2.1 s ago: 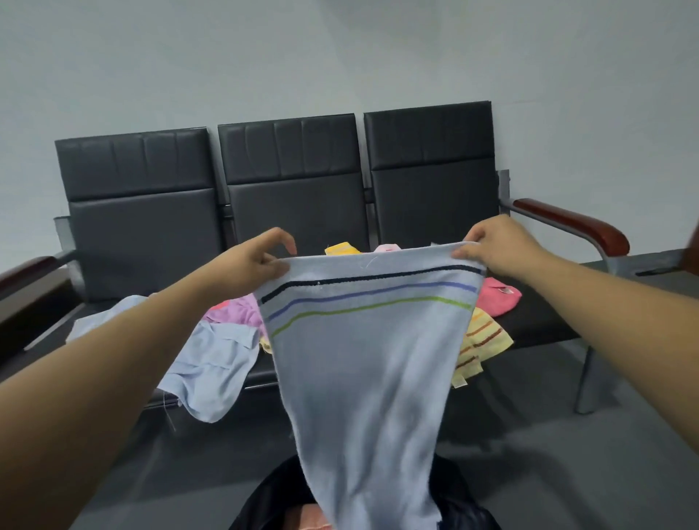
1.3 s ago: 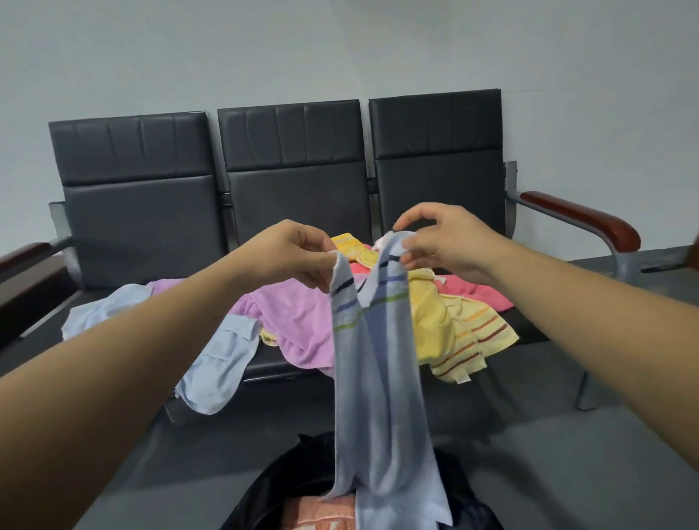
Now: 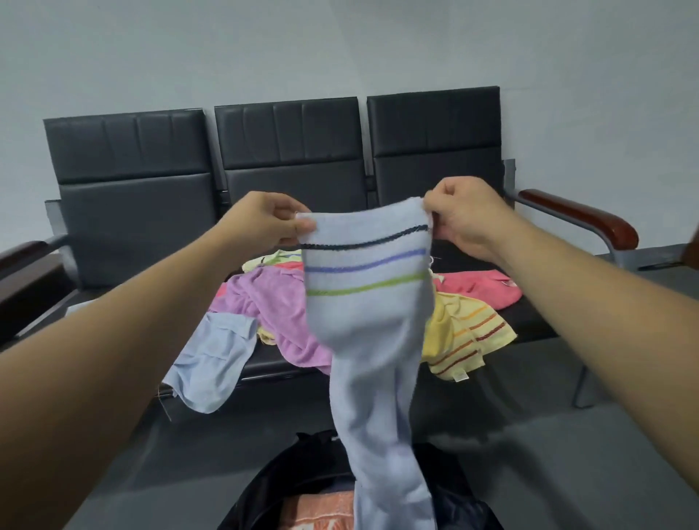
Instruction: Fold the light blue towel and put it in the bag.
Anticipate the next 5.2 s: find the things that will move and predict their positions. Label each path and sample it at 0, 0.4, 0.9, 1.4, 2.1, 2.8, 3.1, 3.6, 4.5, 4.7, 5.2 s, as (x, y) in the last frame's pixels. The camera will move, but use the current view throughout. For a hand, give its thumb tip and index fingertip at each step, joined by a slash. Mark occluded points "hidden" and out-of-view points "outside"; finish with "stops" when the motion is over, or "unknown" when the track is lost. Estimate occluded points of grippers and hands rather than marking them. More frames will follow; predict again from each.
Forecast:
light blue striped towel: (371, 350) (366, 347) (368, 360) (365, 370) (346, 349) (364, 372) (329, 363) (353, 345) (351, 350) (347, 341) (344, 359)
left hand: (318, 224)/(315, 220) (317, 210)/(314, 215) (353, 239)/(351, 236) (351, 299)/(369, 289) (333, 358)/(333, 346) (342, 327)/(351, 326) (318, 294)/(340, 303) (304, 294)/(316, 288) (304, 294)/(305, 295) (307, 285)/(304, 289) (325, 296)/(324, 277)
right hand: (418, 207)/(431, 206) (411, 220)/(413, 212) (365, 235)/(363, 232) (373, 264)/(371, 267) (359, 288)/(356, 287) (382, 284)/(377, 283) (370, 307)/(359, 305) (378, 277)/(368, 272) (388, 275)/(387, 274) (392, 272)/(389, 271) (329, 319)/(337, 273)

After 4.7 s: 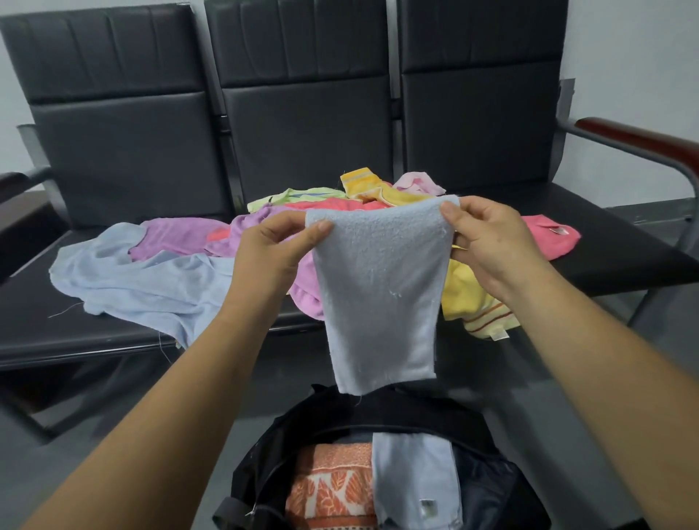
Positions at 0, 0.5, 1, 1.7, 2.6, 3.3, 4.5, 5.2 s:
light blue striped towel: (380, 295) (381, 318) (378, 308) (376, 305) (376, 277) (368, 387) (330, 479) (330, 466)
left hand: (332, 221)/(327, 227) (357, 236)/(355, 211) (353, 246)/(361, 243) (329, 259)/(333, 251) (311, 229)/(318, 218) (331, 360)/(336, 340) (299, 481)/(289, 469) (336, 259)/(341, 260)
right hand: (441, 208)/(434, 207) (361, 267)/(371, 206) (399, 227)/(405, 217) (403, 253)/(409, 245) (423, 225)/(421, 215) (390, 355)/(387, 356) (366, 450)/(371, 457) (414, 254)/(413, 258)

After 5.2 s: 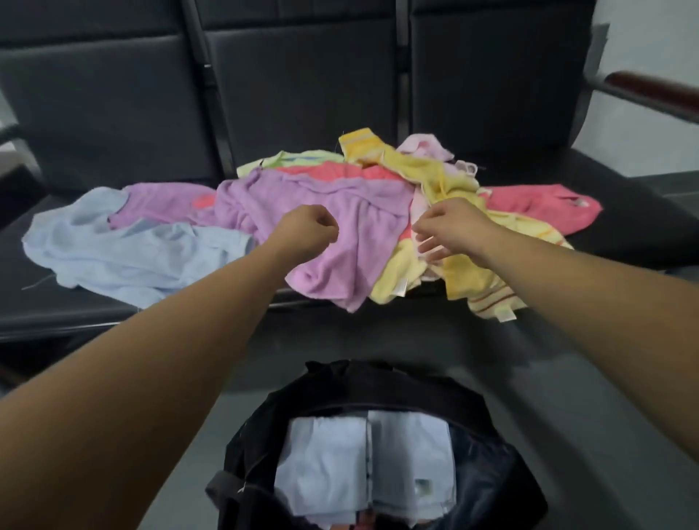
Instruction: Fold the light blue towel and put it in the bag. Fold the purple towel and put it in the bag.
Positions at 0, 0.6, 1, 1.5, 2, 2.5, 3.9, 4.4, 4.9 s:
purple towel: (344, 229) (332, 218) (320, 206) (374, 205) (414, 224) (479, 314) (375, 340) (367, 363) (354, 343)
left hand: (329, 233)/(335, 234) (332, 234)/(329, 239) (320, 138)/(314, 147) (346, 77)/(350, 100) outside outside/(449, 32) (252, 176)/(253, 185) (330, 188)/(324, 199) (309, 224)/(283, 243)
right hand: (417, 229)/(416, 233) (379, 256)/(371, 233) (363, 204)/(368, 210) (414, 65)/(417, 85) outside (445, 33)/(407, 64) (507, 175)/(506, 165) (388, 174)/(375, 184) (364, 151)/(372, 161)

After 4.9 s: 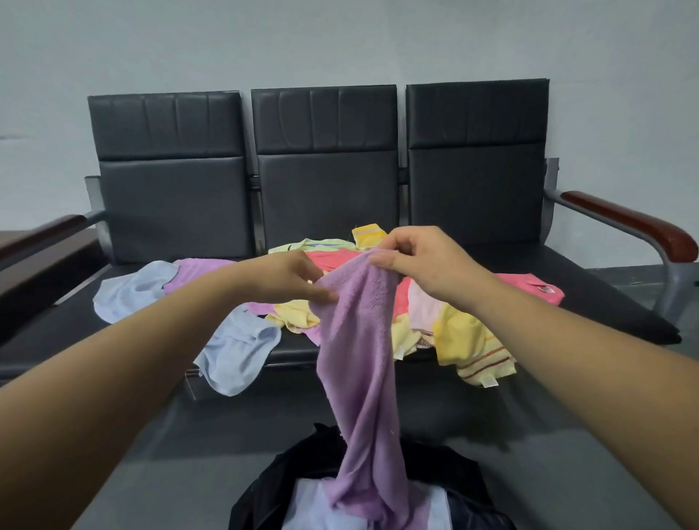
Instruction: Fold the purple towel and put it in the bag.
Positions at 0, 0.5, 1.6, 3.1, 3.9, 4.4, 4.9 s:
purple towel: (364, 382) (375, 331) (390, 363) (367, 390) (348, 360) (357, 380) (376, 370)
left hand: (339, 298)/(321, 309) (341, 190)/(319, 198) (378, 256)/(394, 265) (350, 293)/(374, 297) (321, 315)/(329, 298) (330, 307)/(322, 320) (341, 336)/(343, 322)
right hand: (374, 259)/(379, 263) (433, 181)/(436, 177) (425, 230)/(414, 237) (391, 314)/(367, 321) (391, 314)/(378, 312) (387, 332)/(381, 329) (410, 292)/(398, 296)

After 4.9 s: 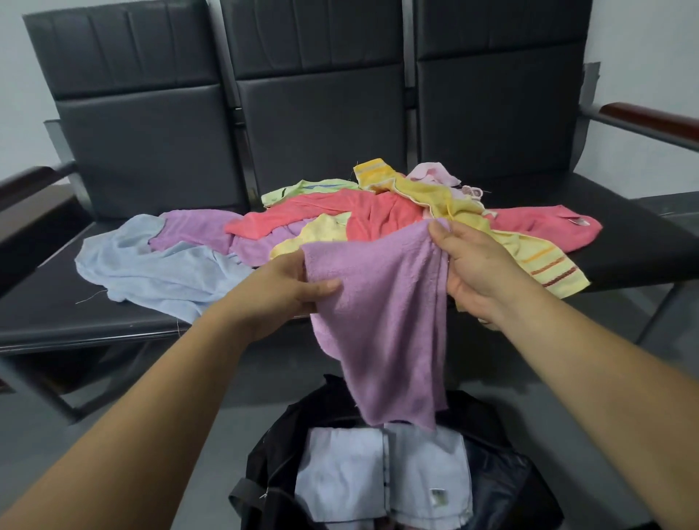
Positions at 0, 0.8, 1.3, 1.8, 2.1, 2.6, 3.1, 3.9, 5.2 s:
purple towel: (388, 322) (376, 317) (367, 304) (380, 318) (397, 339) (366, 296) (387, 302) (388, 300) (433, 373)
left hand: (344, 285)/(346, 269) (318, 231)/(322, 232) (321, 233)/(319, 230) (362, 236)/(345, 210) (381, 287)/(386, 281) (328, 221)/(355, 233) (337, 260)/(328, 256) (352, 266)/(347, 254) (403, 331)/(392, 337)
right hand: (427, 228)/(412, 233) (424, 224)/(420, 222) (428, 223)/(427, 218) (372, 259)/(385, 206) (409, 224)/(412, 210) (410, 249)/(388, 279) (409, 256)/(429, 232) (413, 261)/(418, 235) (465, 330)/(462, 333)

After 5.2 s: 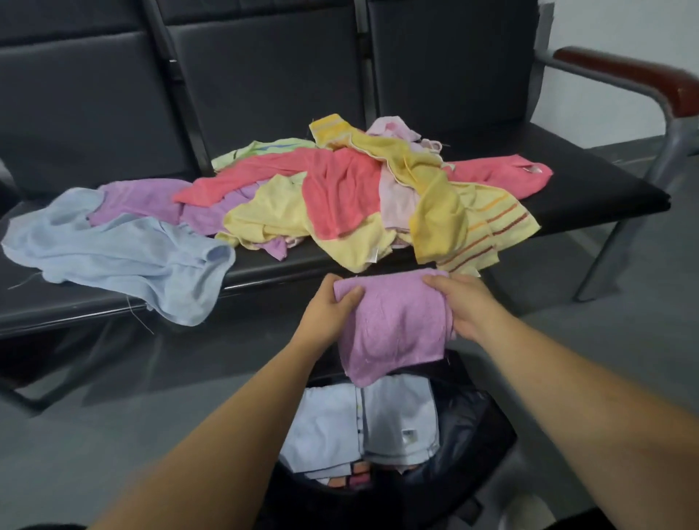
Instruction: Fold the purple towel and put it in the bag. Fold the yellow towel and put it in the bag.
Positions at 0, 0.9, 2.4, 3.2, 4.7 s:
purple towel: (393, 322) (396, 410) (392, 391) (392, 391) hidden
yellow towel: (426, 188) (426, 188) (409, 162) (360, 131) (324, 172)
left hand: (361, 285)/(352, 292) (365, 406)/(362, 410) (338, 231)/(335, 220) (356, 121)/(362, 124) outside
right hand: (423, 279)/(421, 282) (419, 404)/(431, 399) (415, 183)/(431, 181) (368, 10)/(357, 50) outside

